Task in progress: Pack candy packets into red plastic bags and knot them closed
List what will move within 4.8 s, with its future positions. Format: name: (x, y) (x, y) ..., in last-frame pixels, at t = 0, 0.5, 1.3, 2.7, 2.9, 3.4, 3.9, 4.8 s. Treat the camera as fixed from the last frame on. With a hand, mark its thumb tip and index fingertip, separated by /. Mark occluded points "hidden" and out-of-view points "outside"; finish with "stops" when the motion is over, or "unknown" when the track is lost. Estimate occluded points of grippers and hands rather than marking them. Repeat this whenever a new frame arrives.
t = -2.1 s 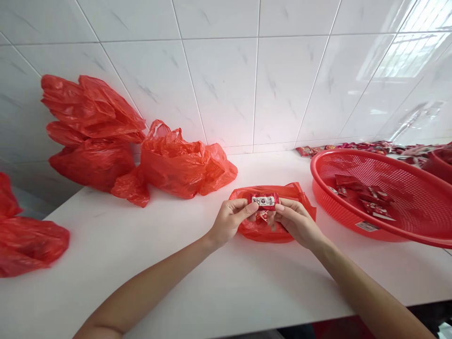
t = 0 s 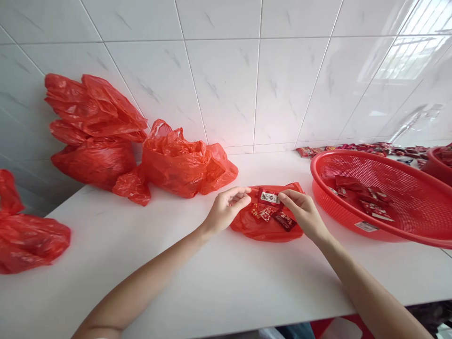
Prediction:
red plastic bag: (270, 218) (268, 214) (261, 203) (267, 194) (255, 187) (273, 183) (280, 182) (269, 191)
left hand: (251, 198)/(253, 195) (234, 213)/(239, 202) (202, 161)/(204, 161) (264, 100)/(255, 125) (256, 91)/(248, 117) (266, 97)/(261, 114) (211, 144)/(225, 138) (234, 163)/(230, 151)
right hand: (277, 194)/(276, 202) (289, 197)/(290, 180) (313, 158)/(315, 149) (273, 187)/(268, 173) (272, 186)/(280, 190) (271, 155)/(272, 157) (313, 142)/(299, 142) (302, 146)/(301, 151)

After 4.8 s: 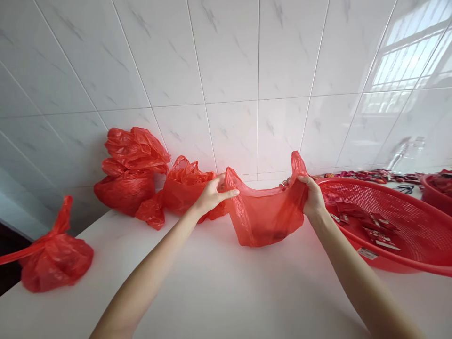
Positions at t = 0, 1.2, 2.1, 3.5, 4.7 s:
red plastic bag: (266, 213) (260, 213) (256, 204) (263, 224) (255, 221)
left hand: (239, 190)/(237, 180) (226, 171)/(223, 184) (228, 176)/(215, 189) (259, 184)/(260, 180) (248, 184)/(248, 193)
right hand: (296, 176)/(295, 180) (281, 178)/(282, 181) (286, 171)/(281, 177) (266, 205)/(270, 205) (275, 204)/(277, 208)

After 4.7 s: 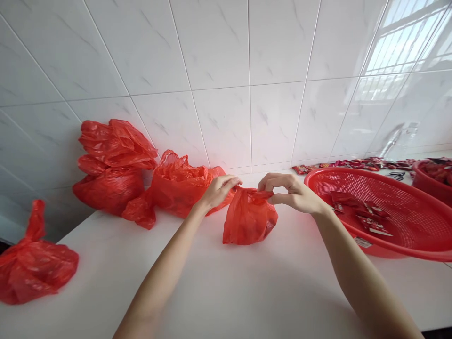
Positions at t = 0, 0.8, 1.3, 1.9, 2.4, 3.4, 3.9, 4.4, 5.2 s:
red plastic bag: (249, 217) (256, 211) (253, 221) (252, 218) (257, 209) hidden hidden (3, 301) (3, 301)
red plastic bag: (218, 179) (218, 179) (218, 179) (218, 179) (218, 179) (218, 179) (218, 179) (218, 179) (269, 193)
left hand: (241, 178)/(242, 187) (265, 182)/(265, 185) (258, 164)/(257, 178) (250, 165)/(251, 177) (260, 202)/(261, 192) unknown
right hand: (270, 198)/(272, 203) (259, 184)/(262, 178) (246, 194)/(246, 207) (247, 197)/(245, 207) (251, 188)/(249, 197) (244, 251)/(236, 237) (261, 253)/(255, 250) (261, 254)/(254, 254) (271, 212)/(270, 213)

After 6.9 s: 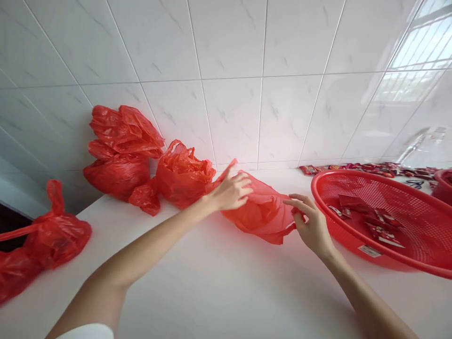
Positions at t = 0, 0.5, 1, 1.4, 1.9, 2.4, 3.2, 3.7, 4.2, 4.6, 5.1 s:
red plastic bag: (258, 209) (259, 203) (262, 208) (258, 215) (264, 238) (267, 234) (267, 229) (272, 227) (273, 230) (275, 232) (271, 233)
handful of red candy packets: (381, 226) (381, 226) (381, 226) (381, 226) (381, 226) (381, 226) (381, 226) (381, 226) (364, 217) (347, 189) (273, 210)
left hand: (247, 198)/(252, 201) (239, 200)/(255, 196) (247, 211)/(264, 219) (226, 208)/(226, 219) (223, 245)/(248, 217) (244, 230)/(246, 223) (250, 231)/(244, 217) (249, 220)/(245, 211) (248, 221)/(246, 211) (249, 221)/(245, 210) (248, 229)/(246, 214)
right hand: (296, 213)/(281, 203) (272, 211)/(270, 205) (286, 213)/(276, 196) (278, 217)/(282, 223) (309, 251)/(296, 239) (287, 240)/(278, 233) (281, 232)/(275, 214) (375, 220)/(359, 195) (361, 221)/(344, 212) (334, 186)/(334, 187) (262, 216)/(279, 213)

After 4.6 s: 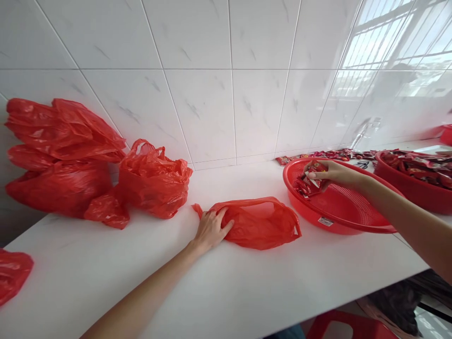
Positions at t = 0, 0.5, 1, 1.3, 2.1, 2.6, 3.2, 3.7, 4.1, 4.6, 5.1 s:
red plastic bag: (257, 223) (253, 225) (250, 224) (249, 223) (253, 220) (253, 220) (251, 221) stops
handful of red candy packets: (313, 175) (252, 203) (247, 223) stops
small red and white candy: hidden hidden hidden hidden (301, 190) (298, 187) (268, 191) (245, 218) stops
left hand: (232, 218)/(228, 207) (232, 225)/(228, 211) (225, 222)/(227, 205) (229, 230)/(241, 217) (240, 235)/(248, 227) (240, 235)/(248, 227) (244, 239)/(247, 226) (241, 222)/(243, 216) (237, 219)/(237, 230) (235, 217)/(236, 227) (239, 220)/(242, 226)
right hand: (304, 174)/(304, 175) (244, 211)/(259, 205) (251, 207)/(249, 214) (254, 222)/(247, 219) (304, 202)/(299, 198) (296, 192)/(297, 189) (269, 196)/(265, 188) (244, 225)/(246, 216) (245, 220)/(249, 226) (248, 216)/(248, 228) (248, 214)/(248, 228)

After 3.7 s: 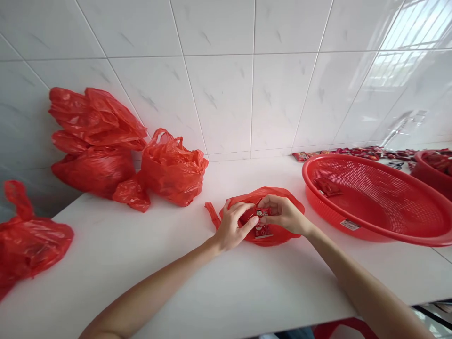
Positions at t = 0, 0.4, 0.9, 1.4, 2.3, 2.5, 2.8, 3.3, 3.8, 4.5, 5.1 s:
small red and white candy: (259, 213) (257, 214) (257, 212) (258, 214) (259, 214) (259, 215) (259, 216) (260, 217) (265, 203) stops
left hand: (255, 216)/(257, 211) (252, 213)/(250, 224) (250, 211)/(250, 221) (254, 214)/(256, 220) (253, 210)/(252, 224) (253, 210)/(252, 225) (253, 210)/(255, 225) (253, 209)/(255, 224) (255, 211)/(262, 211) (242, 225)/(248, 197) (221, 199)/(212, 188)
right hand: (259, 220)/(260, 210) (260, 215)/(264, 221) (264, 211)/(263, 223) (264, 209)/(262, 223) (266, 214)/(267, 224) (266, 214)/(268, 225) (267, 214)/(267, 226) (267, 215)/(268, 226) (273, 201)/(273, 212) (274, 211)/(270, 196) (292, 195)/(287, 186)

